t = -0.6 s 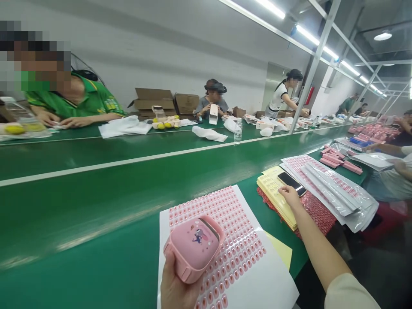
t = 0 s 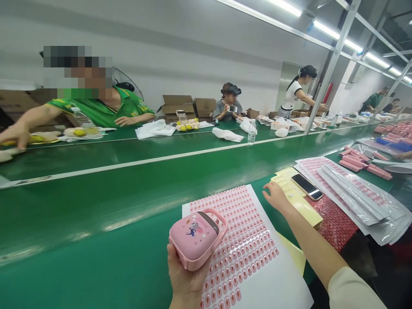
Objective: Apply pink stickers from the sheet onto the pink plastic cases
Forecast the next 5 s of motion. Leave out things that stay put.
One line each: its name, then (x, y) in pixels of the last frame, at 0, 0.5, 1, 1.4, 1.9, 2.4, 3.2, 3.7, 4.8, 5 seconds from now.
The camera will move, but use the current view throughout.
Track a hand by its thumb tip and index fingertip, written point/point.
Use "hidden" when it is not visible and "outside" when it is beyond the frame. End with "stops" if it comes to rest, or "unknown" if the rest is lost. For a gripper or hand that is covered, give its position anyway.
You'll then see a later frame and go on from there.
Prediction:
pink plastic case with handle: (196, 238) (201, 235) (190, 239) (190, 238) (187, 240) (194, 241) (225, 237) (231, 240) (229, 242) (229, 244)
left hand: (169, 245)/(177, 227) (174, 246)/(185, 225) (165, 248)/(188, 223) (168, 247)/(190, 223) (170, 247)/(191, 222) (175, 247)/(190, 225) (235, 252)/(207, 225) (239, 257)/(217, 228) (236, 255)/(215, 231) (236, 255)/(216, 232)
right hand: (265, 192)/(263, 189) (244, 183)/(244, 182) (201, 231)/(203, 236) (201, 231)/(203, 238) (198, 241)/(197, 229) (232, 189)/(227, 186) (221, 213)/(225, 212) (226, 231)/(231, 230) (230, 240)/(219, 231) (223, 242)/(213, 220)

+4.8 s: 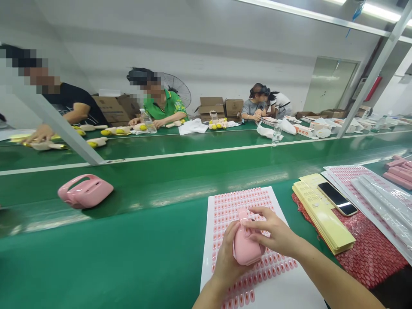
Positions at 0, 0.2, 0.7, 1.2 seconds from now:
pink plastic case with handle: (248, 240) (248, 243) (247, 252) (257, 165)
white sheet of pink stickers: (252, 249) (252, 249) (252, 249) (252, 240)
left hand: (253, 254)/(236, 226) (253, 254)/(237, 228) (250, 290)/(231, 222) (255, 250)/(256, 232)
right hand: (250, 238)/(240, 227) (243, 239)/(236, 216) (249, 222)/(251, 225) (260, 164)/(259, 163)

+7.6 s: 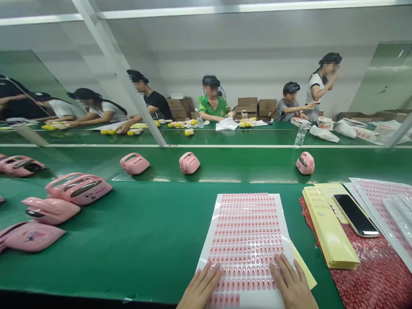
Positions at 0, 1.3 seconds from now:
left hand: outside/(221, 273) outside/(243, 278)
right hand: (278, 286)/(268, 265) (248, 306)/(247, 284)

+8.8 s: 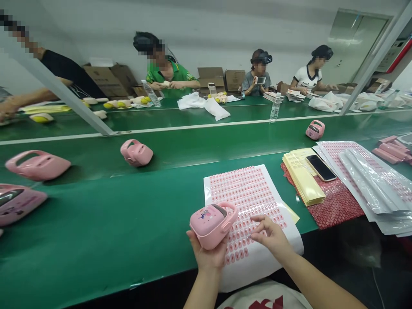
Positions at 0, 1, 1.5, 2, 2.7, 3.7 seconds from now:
pink plastic case with handle: (212, 224) (229, 220) (230, 224) (235, 232) (242, 245) (241, 246)
left hand: (188, 229)/(204, 213) (215, 221)/(229, 210) (217, 221)/(231, 211) unknown
right hand: (248, 235)/(252, 238) (239, 226)/(239, 216) (247, 207)/(247, 192) (249, 256)/(242, 251) (245, 233)/(247, 236) (254, 235)/(239, 225)

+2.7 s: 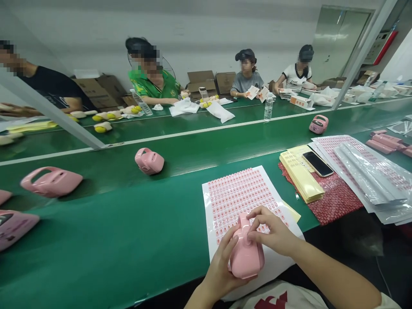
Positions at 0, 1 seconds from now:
right hand: (247, 236)/(250, 240) (256, 237)/(241, 229)

